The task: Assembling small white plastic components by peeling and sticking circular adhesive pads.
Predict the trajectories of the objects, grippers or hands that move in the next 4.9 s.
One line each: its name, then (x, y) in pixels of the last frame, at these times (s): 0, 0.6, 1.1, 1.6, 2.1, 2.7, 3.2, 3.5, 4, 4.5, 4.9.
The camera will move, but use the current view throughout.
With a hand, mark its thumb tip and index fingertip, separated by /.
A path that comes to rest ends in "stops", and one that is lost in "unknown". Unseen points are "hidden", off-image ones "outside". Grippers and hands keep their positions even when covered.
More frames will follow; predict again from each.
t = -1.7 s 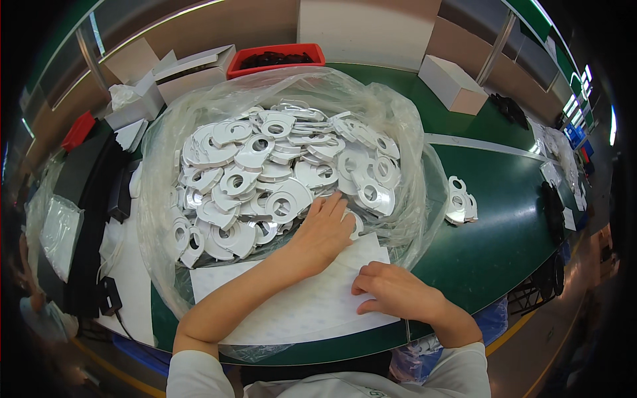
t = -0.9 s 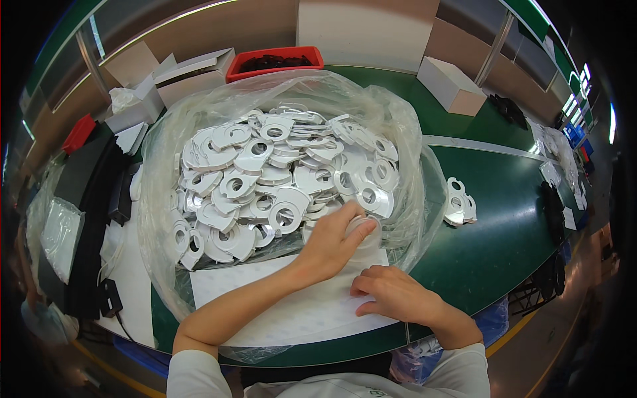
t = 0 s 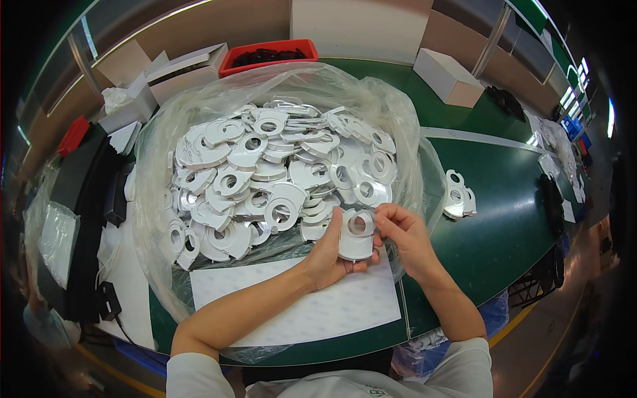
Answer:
white plastic plate with round hole: (356, 234) (357, 233) (356, 233) (357, 233) (356, 231) (366, 238) (367, 237) (427, 181) (455, 180) stops
white plastic plate with round hole: (284, 206) (284, 206) (284, 206) (284, 206) (284, 206) (284, 206) (284, 206) (284, 206) (284, 192) (340, 200) (349, 217)
left hand: (337, 208)/(374, 225) (336, 209)/(372, 225) (336, 209)/(371, 224) (341, 209)/(369, 226) (357, 226)/(365, 224) (378, 255)/(381, 240) (379, 261)/(380, 241) (363, 253)/(360, 216) (276, 217)/(278, 216) (348, 209)/(336, 195) (341, 200)/(355, 199)
right hand: (379, 217)/(376, 221) (373, 222)/(370, 226) (373, 222)/(369, 224) (371, 221)/(369, 225) (376, 223)/(379, 204) (378, 225)/(382, 229) (379, 236)/(386, 228) (445, 178)/(441, 176) (413, 199)/(417, 187) (353, 271)/(357, 251) (351, 275)/(354, 262)

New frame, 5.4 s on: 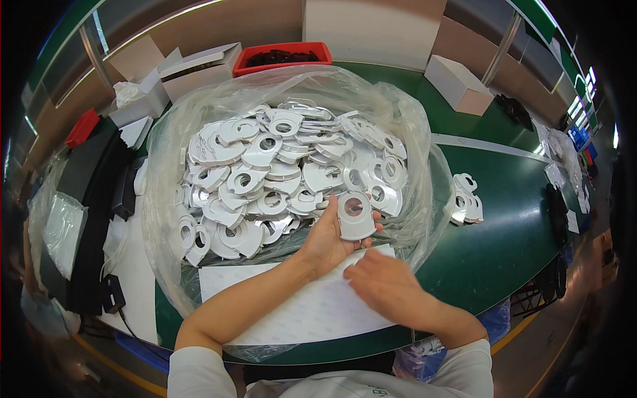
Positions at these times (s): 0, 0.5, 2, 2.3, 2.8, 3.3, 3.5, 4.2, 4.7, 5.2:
white plastic plate with round hole: (355, 216) (350, 213) hidden (359, 234) (360, 235) (360, 232) (364, 236) (371, 240) (371, 247) (370, 261)
right hand: (356, 288)/(355, 282) (363, 275)/(369, 261) (374, 225)/(372, 224) (373, 224)/(372, 224) (369, 227)/(371, 226) (374, 224)/(380, 208) (380, 222)/(374, 215) (382, 242)/(389, 233) (388, 227)/(386, 223) (379, 244)/(392, 243)

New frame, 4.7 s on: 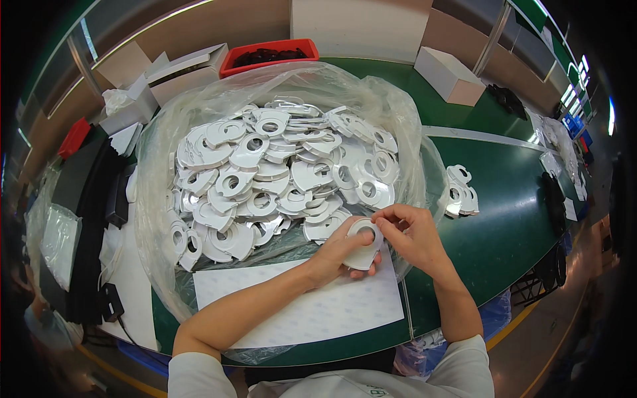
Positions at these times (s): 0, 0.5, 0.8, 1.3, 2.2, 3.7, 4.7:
white plastic plate with round hole: (363, 245) (363, 259) (364, 260) (366, 254) (451, 183) stops
white plastic plate with round hole: (311, 175) (311, 175) (311, 175) (311, 175) (311, 173) (351, 216) (351, 219)
left hand: (372, 238)/(375, 226) (350, 210)/(383, 238) (354, 209)/(384, 239) (353, 209)/(382, 237) (336, 206)/(344, 193) (328, 191)/(368, 203) (329, 191)/(368, 209)
right hand: (381, 223)/(378, 219) (372, 240)/(386, 239) (366, 259)/(391, 245) (389, 241)/(389, 237) (357, 272)/(359, 261) (375, 231)/(388, 222) (370, 213)/(381, 207)

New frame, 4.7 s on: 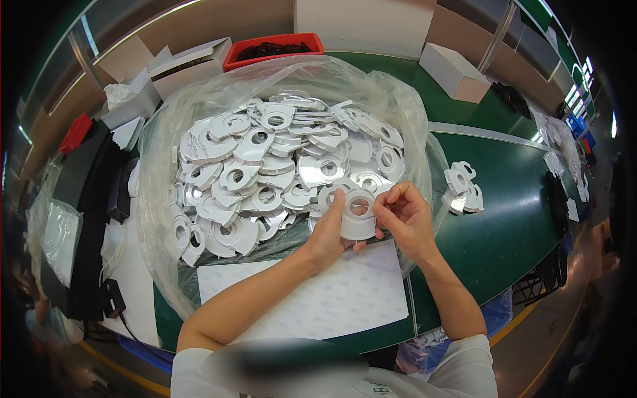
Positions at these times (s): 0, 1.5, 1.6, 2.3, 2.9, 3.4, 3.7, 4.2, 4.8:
white plastic plate with round hole: (358, 214) (368, 229) (367, 231) (365, 224) (446, 180) stops
white plastic plate with round hole: hidden (334, 199) (334, 199) (334, 199) (335, 212) (350, 216) (372, 233) (367, 227) (368, 228)
left hand: (336, 186)/(375, 205) (361, 205)/(377, 211) (356, 203)/(381, 214) (345, 186)/(376, 206) (308, 217)/(320, 204) (366, 199)/(361, 213) (351, 200)/(386, 218) (347, 201)/(382, 211) (347, 201)/(383, 210)
right hand: (377, 209)/(388, 203) (379, 210)/(382, 214) (374, 213)/(385, 220) (383, 212)/(385, 213) (386, 226)/(388, 217) (349, 323)/(346, 305) (349, 321)/(348, 305) (347, 323)/(343, 308) (348, 325)/(345, 311)

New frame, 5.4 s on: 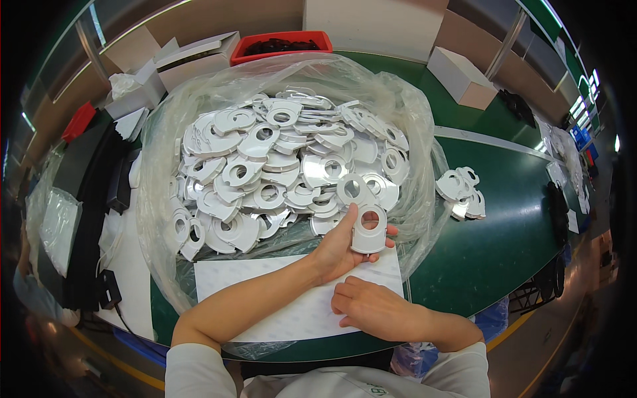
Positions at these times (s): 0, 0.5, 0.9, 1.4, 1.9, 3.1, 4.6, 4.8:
white plastic plate with round hole: (369, 229) (367, 229) (365, 230) (364, 229) (363, 229) (372, 239) (467, 194) (467, 194)
white plastic plate with round hole: (354, 190) (354, 190) (354, 190) (354, 190) (354, 190) (354, 190) (349, 203) (346, 185)
left hand: (350, 202)/(385, 213) (349, 202)/(384, 213) (345, 202)/(382, 215) (343, 203)/(380, 217) (344, 202)/(379, 214) (381, 247)/(378, 219) (357, 185)/(352, 195) (320, 146)/(354, 165)
right hand: (347, 324)/(346, 309) (353, 392)/(348, 379) (381, 221)/(386, 203) (378, 220)/(386, 212) (378, 221)/(384, 215) (384, 221)/(387, 226) (338, 280)/(342, 259) (337, 278)/(342, 255)

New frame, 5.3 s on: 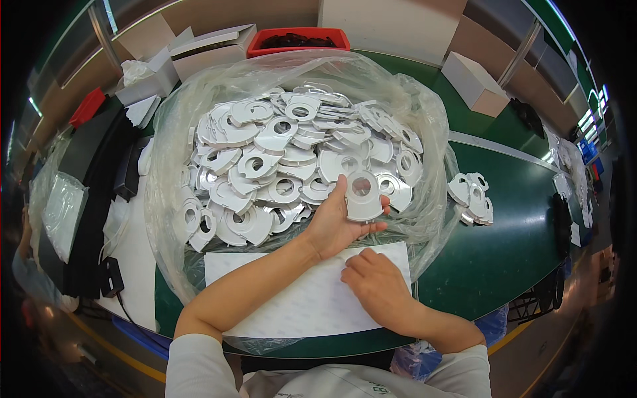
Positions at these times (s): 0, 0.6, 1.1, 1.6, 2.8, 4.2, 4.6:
white plastic plate with round hole: (363, 196) (374, 218) (373, 219) (374, 220) (385, 231) (500, 225) (500, 225)
white plastic plate with round hole: hidden hidden hidden hidden (346, 218) (360, 213) (367, 203)
white adhesive pad backing sheet: (310, 292) (310, 292) (310, 292) (310, 292) (310, 292) (310, 292) (323, 288)
left hand: (338, 174)/(370, 184) (351, 191)/(390, 210) (352, 192)/(389, 211) (376, 208)/(385, 215) (397, 250)/(391, 222) (345, 234)/(350, 230) (387, 207)/(377, 205)
right hand: (348, 283)/(348, 272) (398, 206)/(403, 205) (390, 211)/(397, 208) (389, 214)/(394, 210) (392, 216)/(404, 219) (353, 298)/(353, 282) (385, 286)/(382, 265)

